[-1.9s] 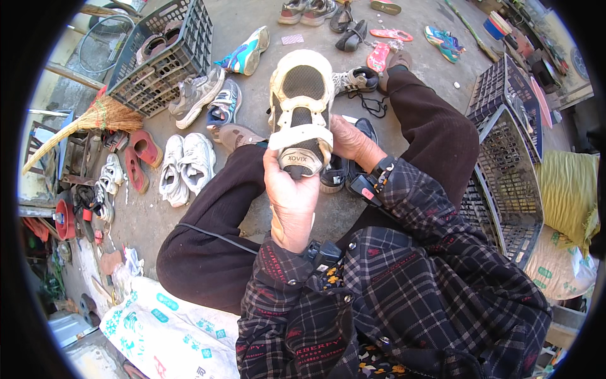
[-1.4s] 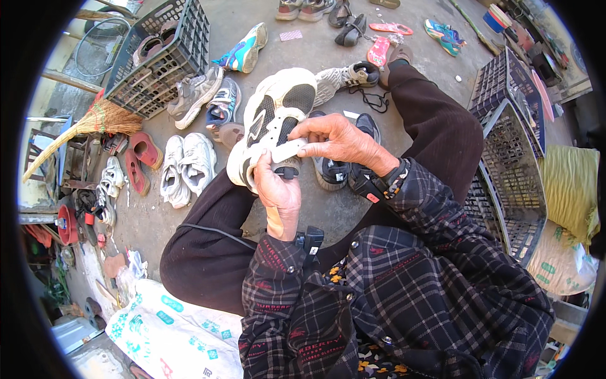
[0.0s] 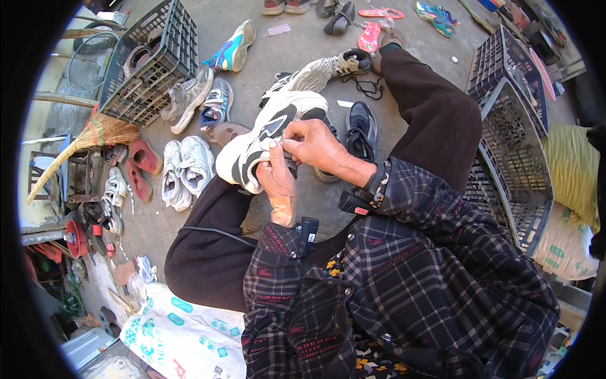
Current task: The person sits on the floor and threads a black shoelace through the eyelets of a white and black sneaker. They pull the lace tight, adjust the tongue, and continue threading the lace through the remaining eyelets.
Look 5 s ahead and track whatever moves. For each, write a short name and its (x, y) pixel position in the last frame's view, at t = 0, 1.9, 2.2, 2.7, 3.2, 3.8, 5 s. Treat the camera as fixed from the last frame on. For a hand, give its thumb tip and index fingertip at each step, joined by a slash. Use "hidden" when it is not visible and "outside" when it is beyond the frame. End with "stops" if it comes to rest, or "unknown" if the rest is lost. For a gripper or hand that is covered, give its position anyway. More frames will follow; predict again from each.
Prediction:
white and black sneaker with strap: (268, 135) (284, 124) (287, 123) (273, 125) (253, 124) (335, 25) (493, 143)
left hand: (271, 144)/(281, 139) (288, 149)/(288, 134) (290, 150)/(290, 140) (255, 149)/(261, 137) (236, 153)/(242, 140) (234, 144)/(254, 113) (261, 143)/(271, 136)
right hand: (282, 143)/(284, 143) (303, 116)/(289, 125) (305, 109)/(296, 121) (294, 125)/(284, 127) (283, 149)/(286, 123) (397, 45)/(360, 44) (505, 153)/(496, 150)

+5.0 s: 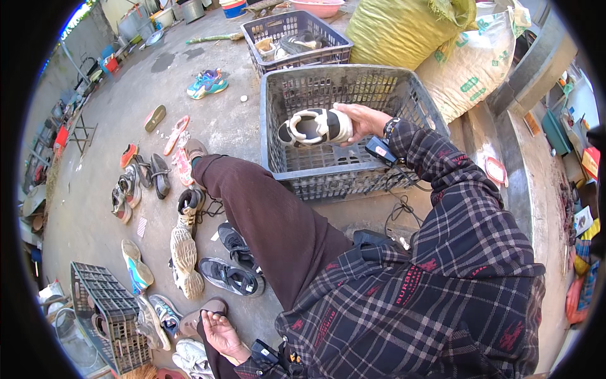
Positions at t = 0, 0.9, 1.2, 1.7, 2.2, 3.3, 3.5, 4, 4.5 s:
white and black sneaker with strap: (317, 127) (304, 175) hidden hidden hidden hidden hidden hidden hidden
white and black sneaker with black laces: (186, 262) (186, 262) (186, 262) (190, 269) (185, 270) (194, 296) (194, 296) (191, 302) (189, 304)
left hand: (203, 321)/(203, 311) (212, 314)/(212, 309) (212, 318)/(211, 313) (212, 315)/(211, 311) (199, 320)/(199, 313) (204, 327)/(198, 318) (203, 325)/(197, 316) (200, 331)/(195, 326) (197, 334)/(192, 326)
right hand: (334, 117)/(331, 120) (212, 128)/(218, 117) (169, 248)/(172, 233) (184, 253)/(189, 251) (194, 260)/(190, 256) (206, 288)/(199, 282) (198, 277)/(199, 272) (200, 240)/(201, 234) (200, 227)/(203, 220)

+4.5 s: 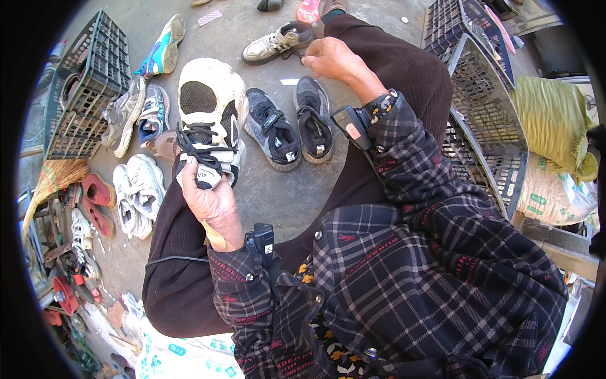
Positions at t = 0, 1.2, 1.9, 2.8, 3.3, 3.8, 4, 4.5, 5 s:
white and black sneaker with black laces: (210, 118) (246, 136) (247, 141) (249, 141) (251, 141) (248, 141) (255, 137) (255, 147) (250, 141)
flat metal blade: (289, 81) hidden hidden (296, 83) (297, 84) (295, 84) (288, 63) (249, 88) (269, 146)
left hand: (189, 161)/(188, 147) (220, 157)/(227, 151) (221, 157)/(229, 151) (222, 161)/(228, 153) (223, 161)/(230, 152) (224, 159)/(231, 152) (230, 159)/(237, 152) (217, 157)/(225, 164) (212, 153)/(208, 153)
right hand: (305, 60)/(310, 58) (296, 90)/(292, 88) (296, 90)/(292, 88) (307, 82)/(308, 75) (307, 85)/(307, 78) (301, 82)/(302, 78) (288, 63)/(289, 61) (260, 97)/(266, 94) (276, 136)/(278, 125)

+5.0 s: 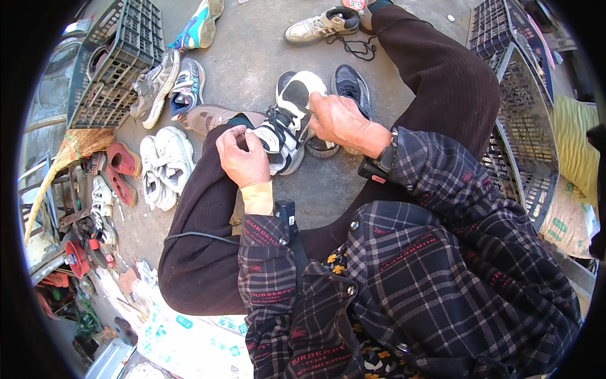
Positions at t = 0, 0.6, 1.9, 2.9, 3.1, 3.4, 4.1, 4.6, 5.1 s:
white and black sneaker with black laces: (289, 121) (291, 109) (296, 120) (294, 124) (295, 124) (292, 125) (288, 132) (281, 130) (234, 123)
flat metal blade: (307, 128) hidden (296, 122) (295, 125) (295, 123) (296, 122) (294, 126) (288, 125) (267, 117)
left hand: (249, 130)/(244, 130) (290, 133)/(295, 141) (270, 121)/(266, 120) (277, 143)/(270, 118) (279, 143)/(278, 118) (277, 143)/(273, 126) (267, 139)/(268, 132) (265, 136)/(257, 133) (226, 133)/(224, 140)
right hand: (316, 119)/(319, 109) (308, 144)/(308, 133) (299, 120)/(303, 126) (300, 121)/(302, 124) (301, 120)/(303, 124) (303, 120)/(302, 124) (300, 123)/(302, 131) (292, 116)/(292, 127) (276, 116)/(267, 127)

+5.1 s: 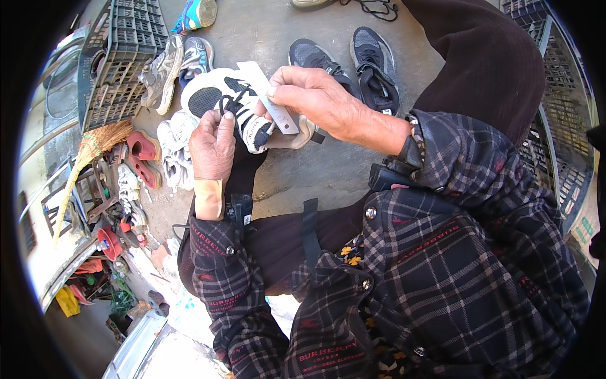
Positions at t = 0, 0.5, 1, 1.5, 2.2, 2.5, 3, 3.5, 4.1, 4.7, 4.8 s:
white and black sneaker with black laces: (237, 106) (249, 90) (254, 87) (250, 89) (248, 89) (249, 91) (263, 85) stops
flat metal blade: (268, 98) (274, 103) (284, 102) (284, 62) (279, 76) (274, 69) (272, 113) (272, 106) stops
left hand: (232, 115)/(232, 122) (261, 114)/(246, 115) (247, 102)/(248, 106) (250, 98)/(253, 105) (261, 104)/(260, 111) (255, 105)/(257, 108) (252, 103)/(255, 105) (248, 98)/(252, 103) stops
right hand: (276, 96)/(271, 107) (280, 98)/(273, 110) (283, 95)/(277, 104) (284, 67)/(283, 72) (281, 70)/(282, 79) (281, 67)/(286, 73) (290, 127)/(296, 119) (288, 121)/(292, 109) (290, 118)/(292, 107) (289, 121)/(287, 111) (289, 120)/(287, 110)

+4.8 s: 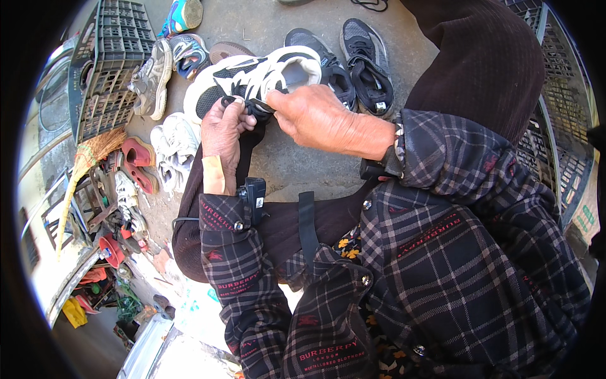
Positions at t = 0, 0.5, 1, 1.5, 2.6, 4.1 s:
flat metal blade: (262, 105) (263, 106) (262, 104) (260, 106) (258, 108) (253, 89)
left hand: (238, 100)/(242, 102) (240, 99)/(244, 103) (243, 100)/(246, 99) (238, 100)/(242, 103) (236, 102)/(237, 105) (250, 104)/(245, 116)
right hand: (281, 117)/(279, 107) (281, 117)/(280, 108) (281, 119)/(282, 109) (278, 120)/(282, 110) (279, 121)/(274, 112) (271, 93)/(277, 87)

